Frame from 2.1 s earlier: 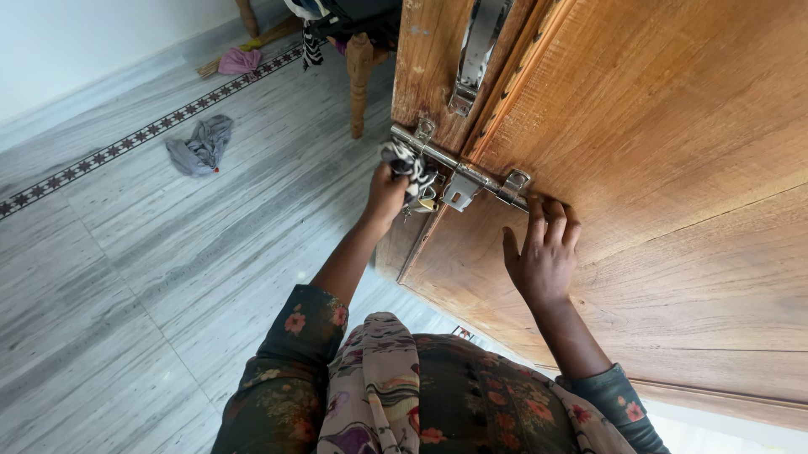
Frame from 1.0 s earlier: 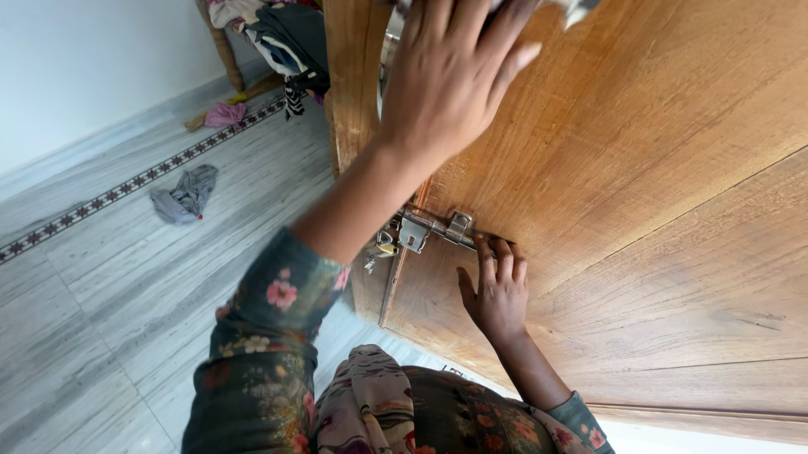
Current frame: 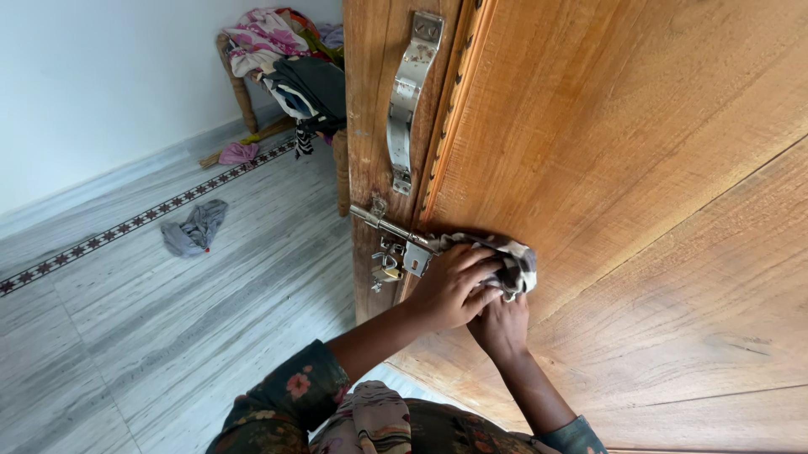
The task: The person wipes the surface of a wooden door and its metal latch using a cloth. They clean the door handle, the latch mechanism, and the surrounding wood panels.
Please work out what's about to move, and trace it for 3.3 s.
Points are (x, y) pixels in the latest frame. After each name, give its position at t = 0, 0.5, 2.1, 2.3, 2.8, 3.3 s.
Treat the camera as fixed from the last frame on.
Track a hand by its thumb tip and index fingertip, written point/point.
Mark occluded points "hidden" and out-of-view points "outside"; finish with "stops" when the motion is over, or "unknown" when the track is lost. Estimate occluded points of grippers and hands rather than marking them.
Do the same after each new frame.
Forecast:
black and white patterned cloth: (502, 262) (473, 271) hidden hidden outside outside
left hand: (504, 293)/(502, 265) (458, 226)/(449, 208) (401, 139)/(402, 136) (402, 140)/(401, 142) (393, 138)/(392, 146) (390, 136)/(389, 141)
right hand: (476, 292)/(486, 269) (485, 294)/(492, 270) (365, 54)/outside (388, 148)/(375, 57) (516, 120)/(529, 21) outside

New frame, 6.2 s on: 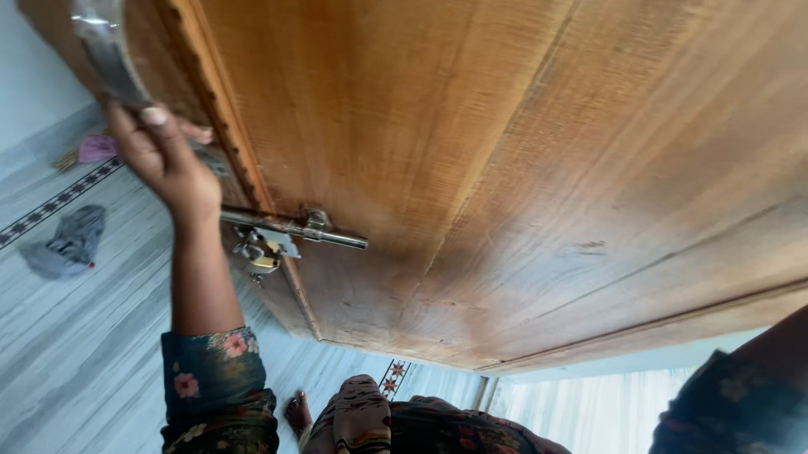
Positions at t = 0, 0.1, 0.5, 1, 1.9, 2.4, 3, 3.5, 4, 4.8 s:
black and white patterned cloth: hidden (729, 206) (319, 214) (282, 221) (266, 253) (270, 242) (237, 268) outside (205, 166) (220, 178)
left hand: (150, 113)/(157, 99) (160, 119)/(169, 119) (166, 137)/(173, 132) (163, 147)/(189, 149) (146, 160)/(183, 160) (158, 166)/(198, 162) (236, 286)/(188, 247) (64, 10)/outside (199, 172)/(194, 160) (211, 178)/(210, 175)

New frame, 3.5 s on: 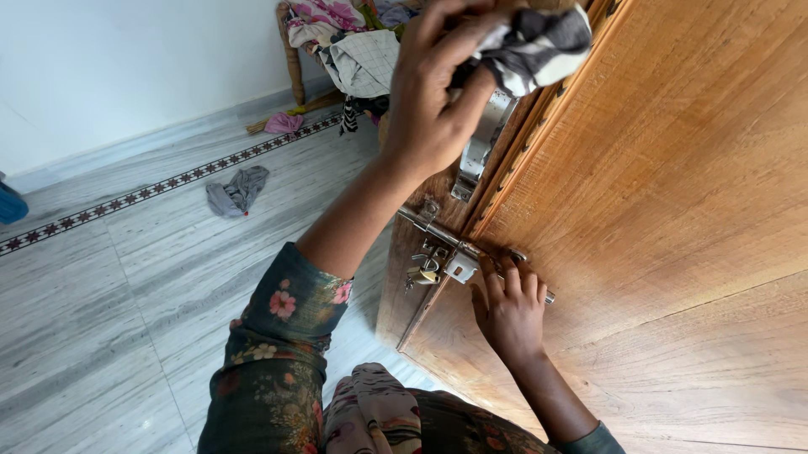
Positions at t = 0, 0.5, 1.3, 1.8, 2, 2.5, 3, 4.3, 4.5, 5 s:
black and white patterned cloth: (528, 50) (469, 190) (465, 202) (480, 198) (490, 180) (523, 118) (481, 97) (511, 301) (519, 286) (498, 280)
left hand: (494, 63)/(506, 18) (455, 192)/(470, 184) (458, 199)/(458, 196) (467, 202)/(464, 196) (466, 196)/(467, 185) (484, 121)/(487, 113) (469, 115)/(473, 103) (502, 318)/(514, 284) (474, 202)/(476, 178) (491, 77)/(494, 73)
right hand: (475, 284)/(486, 255) (469, 291)/(484, 261) (465, 294)/(480, 259) (465, 291)/(480, 257) (467, 291)/(481, 257) (467, 293)/(481, 260) (470, 294)/(484, 257) (494, 293)/(520, 273) (512, 285)/(527, 265) (513, 298)/(507, 262)

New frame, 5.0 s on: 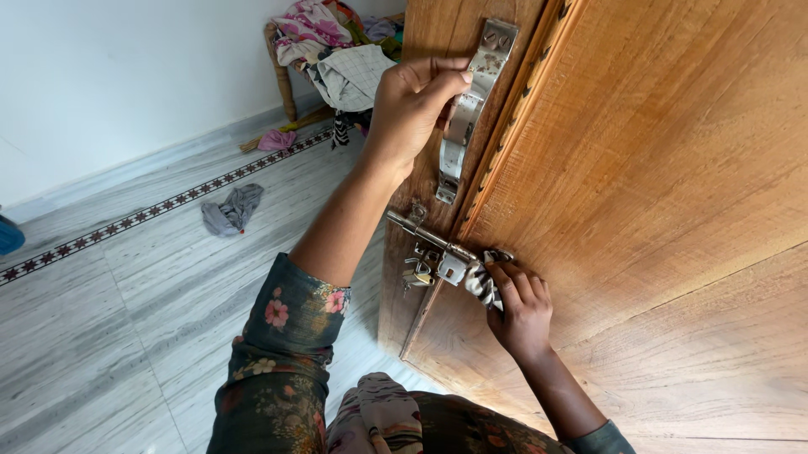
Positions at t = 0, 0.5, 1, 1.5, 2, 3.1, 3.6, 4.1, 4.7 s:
black and white patterned cloth: (486, 280) (481, 285) (497, 284) (604, 27) (466, 7) (506, 148) (762, 281) outside outside
left hand: (465, 83)/(468, 80) (466, 78)/(470, 74) (439, 111)/(482, 120) (442, 119)/(462, 142) (432, 121)/(461, 136) (430, 128)/(456, 144) (424, 139)/(438, 158) (422, 137)/(437, 155) (403, 122)/(409, 142)
right hand: (502, 298)/(493, 262) (497, 301)/(490, 266) (497, 282)/(528, 279) (632, 59)/(667, 15) (510, 71)/(491, 39) (525, 176)/(517, 163) (678, 282)/(723, 276) (786, 352)/outside outside

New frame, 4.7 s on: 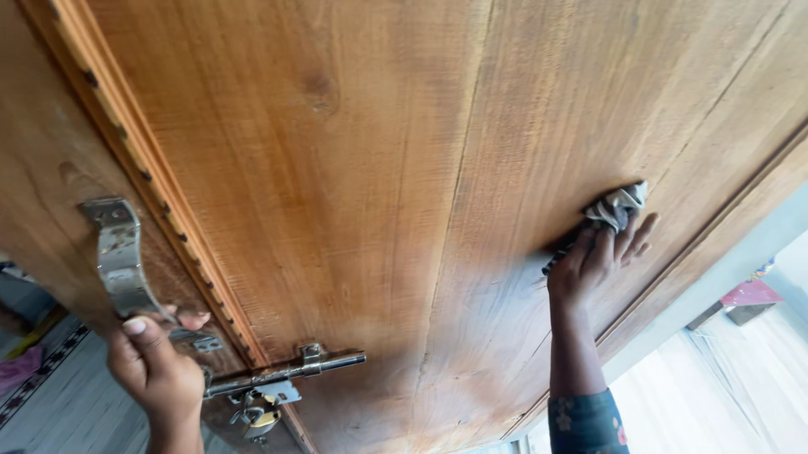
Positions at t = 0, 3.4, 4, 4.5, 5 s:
black and white patterned cloth: (611, 212) (595, 270) (485, 326) (435, 351) (405, 366)
left hand: (137, 318)/(166, 322) (196, 328)/(203, 333) (271, 302)/(247, 302) (387, 332)/(378, 327) (387, 343)/(376, 331)
right hand: (582, 228)/(585, 219) (568, 292)/(594, 274) (467, 356)/(488, 320) (434, 378)/(435, 356) (400, 387)/(397, 368)

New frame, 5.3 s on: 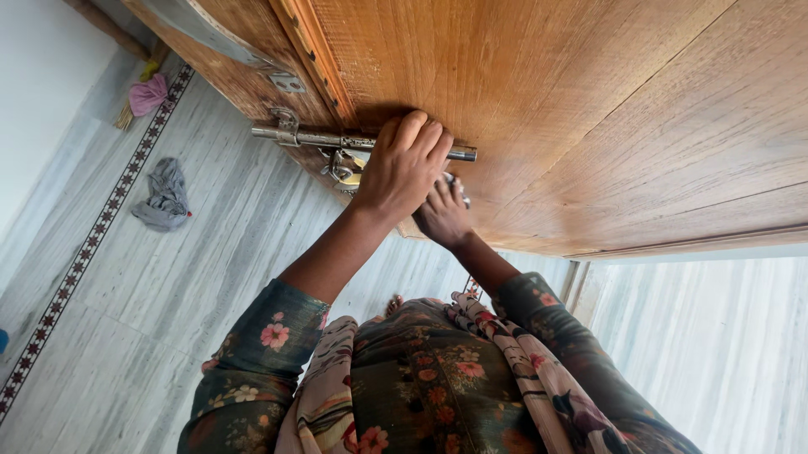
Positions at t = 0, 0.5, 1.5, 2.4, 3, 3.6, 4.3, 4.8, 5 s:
black and white patterned cloth: (452, 189) (547, 204) (693, 155) outside outside outside outside outside outside
left hand: (444, 155)/(441, 135) (447, 156)/(444, 134) (444, 133)/(400, 131) (386, 154)/(360, 152) (384, 162)/(359, 161) (379, 163)/(354, 166) (388, 163)/(365, 167) (401, 158)/(374, 162) (400, 156)/(373, 160)
right hand: (414, 216)/(414, 190) (514, 215)/(532, 198) (638, 164)/(676, 144) outside outside outside outside outside outside

